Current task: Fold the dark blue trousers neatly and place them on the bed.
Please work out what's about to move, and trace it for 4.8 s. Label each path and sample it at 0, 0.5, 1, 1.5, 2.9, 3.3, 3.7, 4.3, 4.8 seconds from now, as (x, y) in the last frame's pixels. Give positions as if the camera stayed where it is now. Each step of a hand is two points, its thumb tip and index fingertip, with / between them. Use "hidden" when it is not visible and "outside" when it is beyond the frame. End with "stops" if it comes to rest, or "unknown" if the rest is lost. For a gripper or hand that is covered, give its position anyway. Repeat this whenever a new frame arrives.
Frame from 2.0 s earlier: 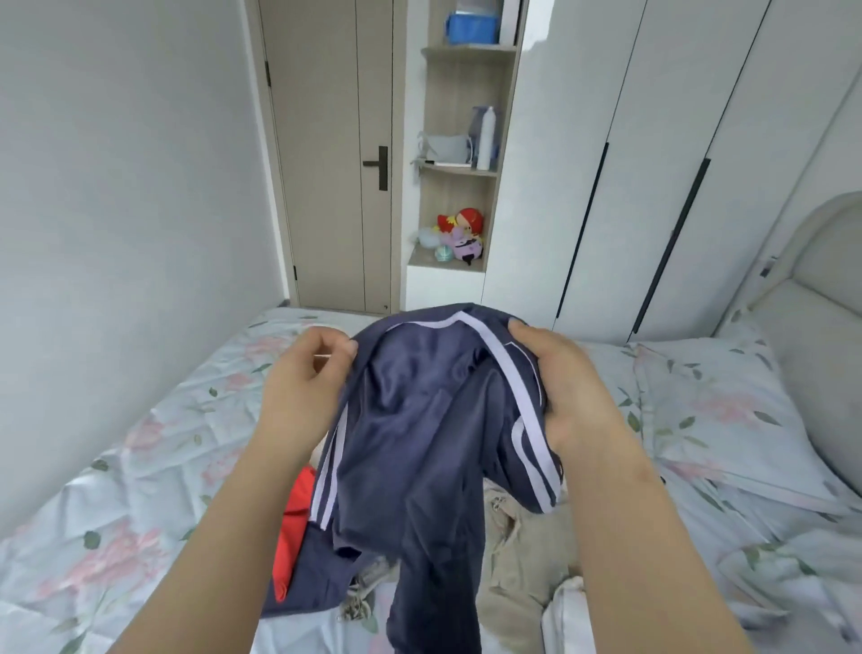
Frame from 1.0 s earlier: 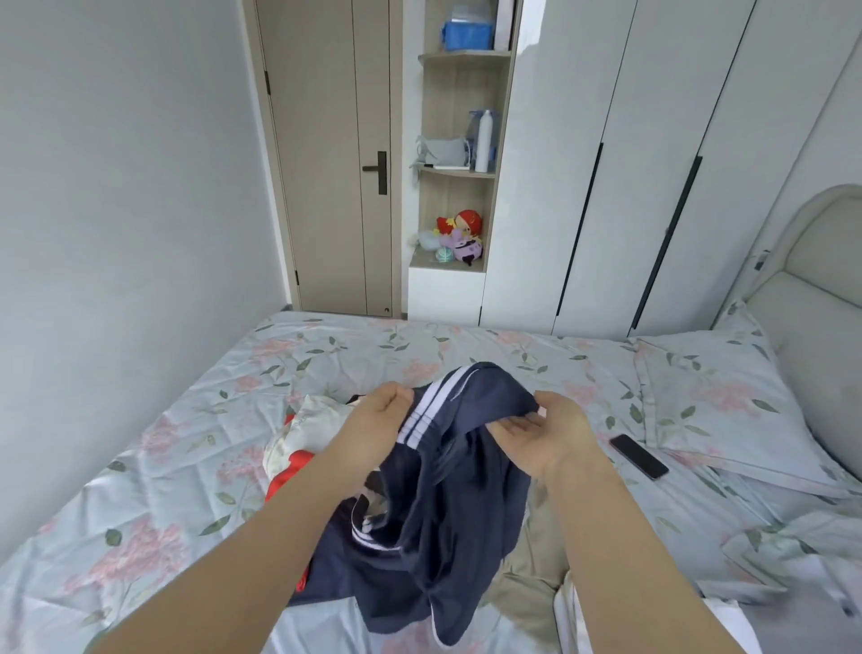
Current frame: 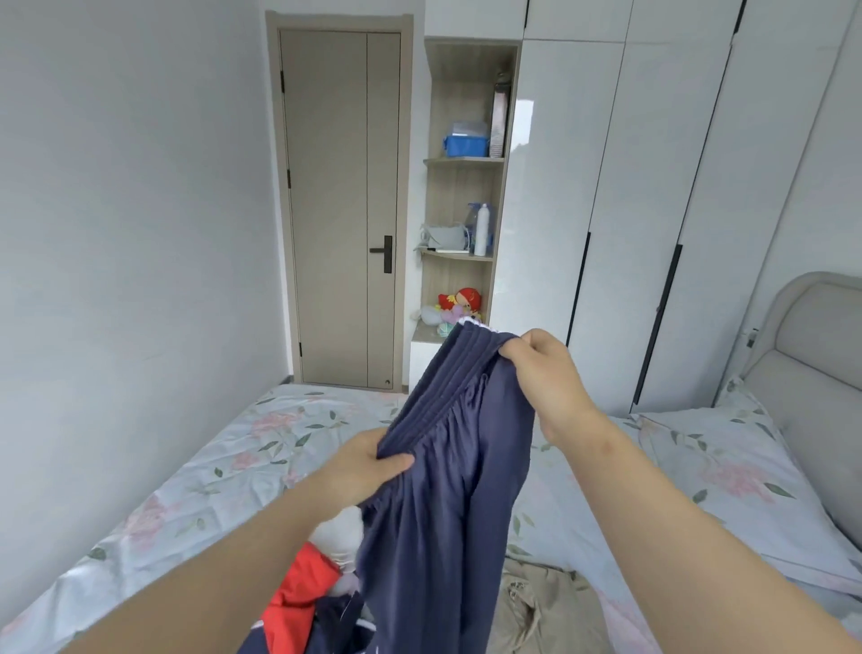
dark blue trousers with white stripes: (442, 512) (411, 366) (463, 372) (451, 455) (404, 647) (432, 606) (428, 558) (427, 439) (431, 404)
left hand: (409, 456)/(416, 443) (398, 215)/(396, 198) (365, 274)/(374, 256) (357, 355)/(367, 338) (418, 507)/(417, 489) (394, 463)/(396, 446) (387, 417)/(378, 415) (372, 239)/(372, 265) (365, 191)/(368, 211)
right hand: (501, 344)/(518, 354) (527, 171)/(517, 180) (568, 181)/(550, 186) (546, 313)/(528, 329) (443, 527)/(420, 494) (438, 505)/(438, 475) (459, 425)/(459, 425) (480, 252)/(488, 275) (499, 224)/(497, 237)

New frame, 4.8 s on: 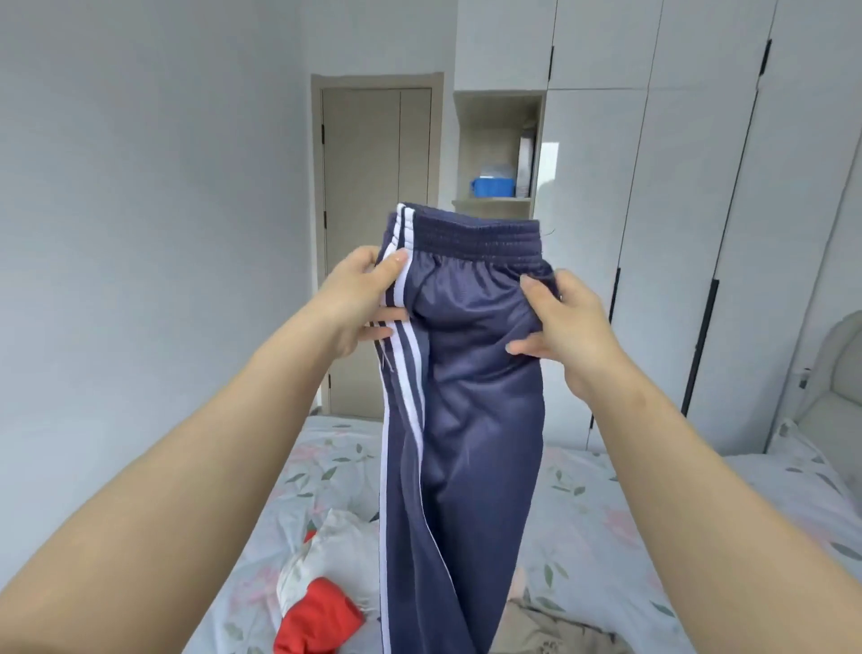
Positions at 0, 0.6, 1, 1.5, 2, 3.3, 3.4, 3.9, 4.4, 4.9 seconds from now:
dark blue trousers with white stripes: (461, 445) outside outside outside outside outside outside outside outside outside
left hand: (401, 241)/(403, 258) (398, 498)/(402, 508) (360, 554)/(362, 581) (205, 513)/(234, 523) (92, 419)/(150, 439) (417, 538)/(422, 534) (422, 551)/(419, 530) outside outside outside
right hand: (528, 270)/(526, 282) (513, 523)/(513, 518) (498, 563)/(512, 593) (386, 534)/(369, 542) (285, 448)/(244, 462) (489, 560)/(486, 561) (476, 566)/(487, 542) outside outside outside

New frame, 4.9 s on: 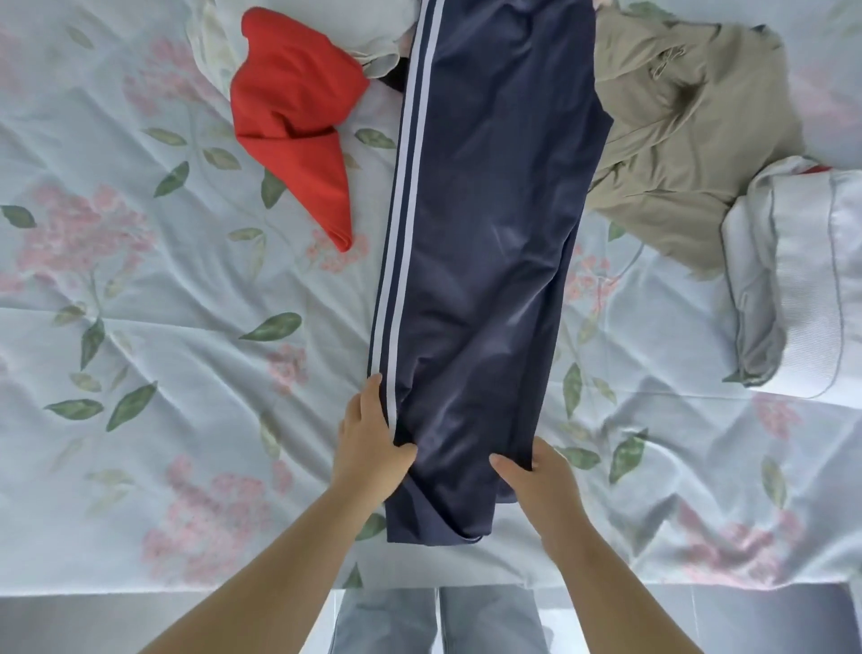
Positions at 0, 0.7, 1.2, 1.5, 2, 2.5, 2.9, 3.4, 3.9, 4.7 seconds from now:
dark blue trousers with white stripes: (482, 243) (492, 246) (497, 214) (505, 189) (480, 229) (471, 273) (468, 313) (476, 304) (476, 319) (484, 343)
left hand: (408, 440)/(375, 370) (415, 437)/(421, 419) (441, 312)/(403, 274) (399, 313)/(407, 322) (393, 387)/(407, 396) (407, 506)/(414, 496) (367, 590)/(364, 562) (441, 450)/(434, 443) (394, 550)/(389, 543) (379, 533)/(388, 533)
right hand: (494, 458)/(497, 462) (488, 448)/(481, 430) (493, 374)/(517, 332) (531, 237)/(537, 229) (491, 387)/(526, 363) (526, 537)/(522, 538) (525, 618)/(533, 604) (557, 448)/(569, 433) (512, 534)/(521, 556) (513, 556)/(524, 580)

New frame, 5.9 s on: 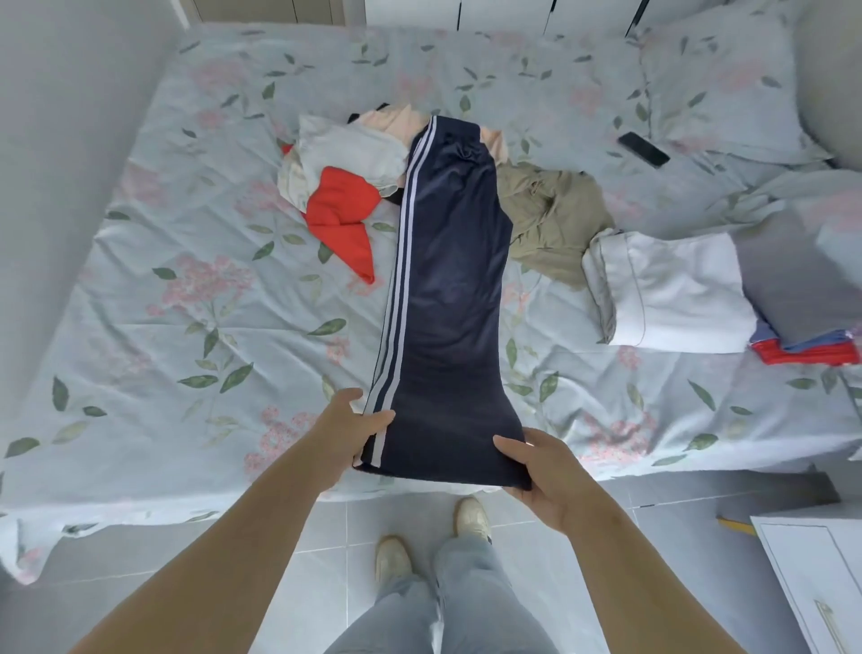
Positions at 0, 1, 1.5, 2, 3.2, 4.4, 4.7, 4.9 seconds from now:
dark blue trousers with white stripes: (451, 303) (464, 229) (452, 246) (449, 267) (446, 290) (448, 263) (445, 310) (441, 323)
left hand: (388, 409)/(374, 401) (404, 234)/(413, 241) (429, 360)/(427, 331) (418, 357)/(418, 353) (417, 281)/(412, 277) (416, 302)/(392, 295) (411, 357)/(395, 353) (408, 357)/(390, 357)
right hand: (490, 440)/(486, 427) (516, 245)/(503, 254) (456, 360)/(451, 337) (466, 354)/(454, 356) (469, 288)/(482, 289) (475, 319)/(499, 296) (483, 373)/(497, 342) (485, 370)/(510, 346)

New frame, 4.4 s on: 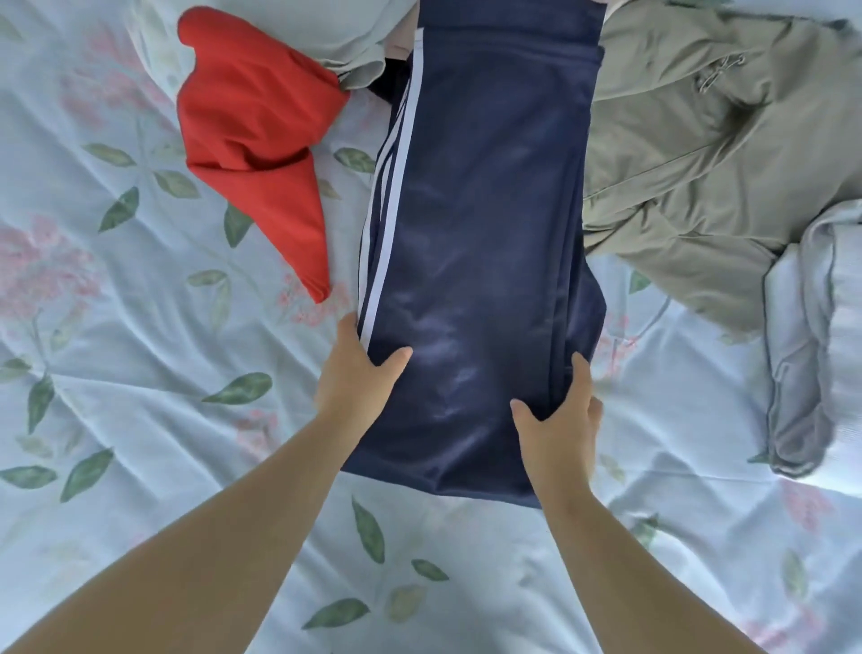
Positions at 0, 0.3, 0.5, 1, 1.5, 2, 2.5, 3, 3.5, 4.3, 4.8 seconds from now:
dark blue trousers with white stripes: (478, 263) (460, 359) (450, 385) (452, 389) (454, 372) (459, 352) (457, 361) (469, 432) (464, 436) (461, 440) (483, 504)
left hand: (406, 344)/(365, 315) (387, 458)/(361, 443) (382, 460)/(351, 449) (399, 240)/(390, 226) (415, 215)/(367, 188) (435, 153)/(436, 161) (402, 183)/(407, 80) (353, 547)/(397, 540) (369, 500)/(355, 467) (397, 449)/(321, 404) (408, 502)/(408, 474)
right hand: (517, 395)/(573, 348) (514, 514)/(552, 447) (519, 513)/(576, 458) (536, 264)/(539, 257) (532, 214)/(558, 208) (505, 194)/(511, 178) (545, 219)/(537, 140) (544, 547)/(495, 513) (493, 566)/(477, 514) (500, 471)/(569, 452) (554, 532)/(583, 487)

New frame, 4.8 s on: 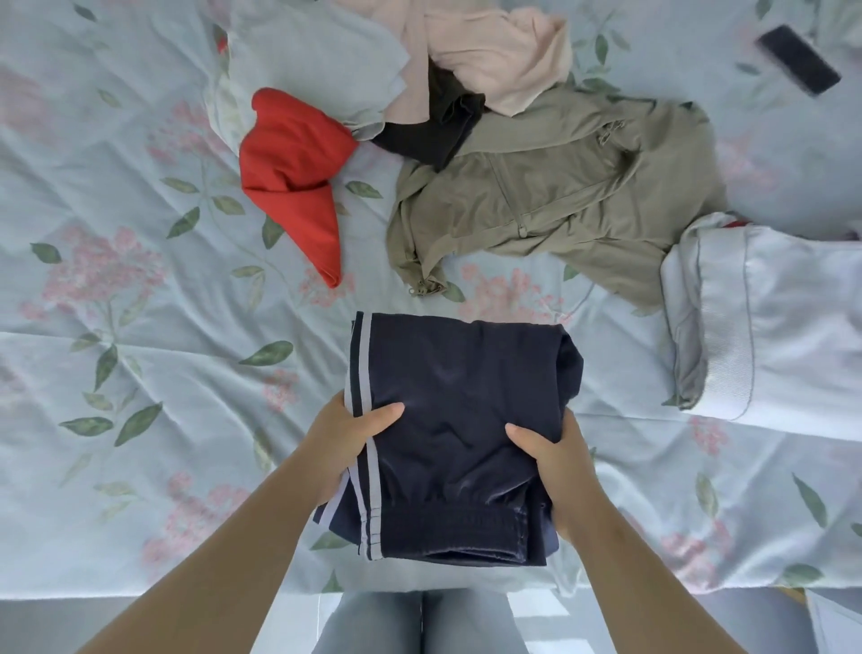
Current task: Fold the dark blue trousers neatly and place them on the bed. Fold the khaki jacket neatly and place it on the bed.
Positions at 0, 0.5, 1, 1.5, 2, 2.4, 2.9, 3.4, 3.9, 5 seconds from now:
dark blue trousers with white stripes: (458, 434) (686, 408) outside outside (825, 320) (834, 317) stops
khaki jacket: (566, 189) (566, 189) (566, 189) (566, 189) (566, 189) (566, 189) (566, 189) (568, 183) (640, 136) (594, 235)
left hand: (400, 406)/(400, 390) (632, 355)/(616, 337) outside/(851, 281) (822, 309)/(803, 242) (789, 348)/(766, 301) (642, 358)/(630, 311) (463, 319)/(459, 288) (447, 232)/(455, 212) (555, 26)/outside outside
right hand: (505, 426)/(526, 397) (773, 409)/(795, 381) outside outside (824, 360)/(838, 317) (745, 333)/(736, 294) (562, 334)/(562, 304) (563, 323)/(563, 295) (629, 204)/(668, 99) unknown

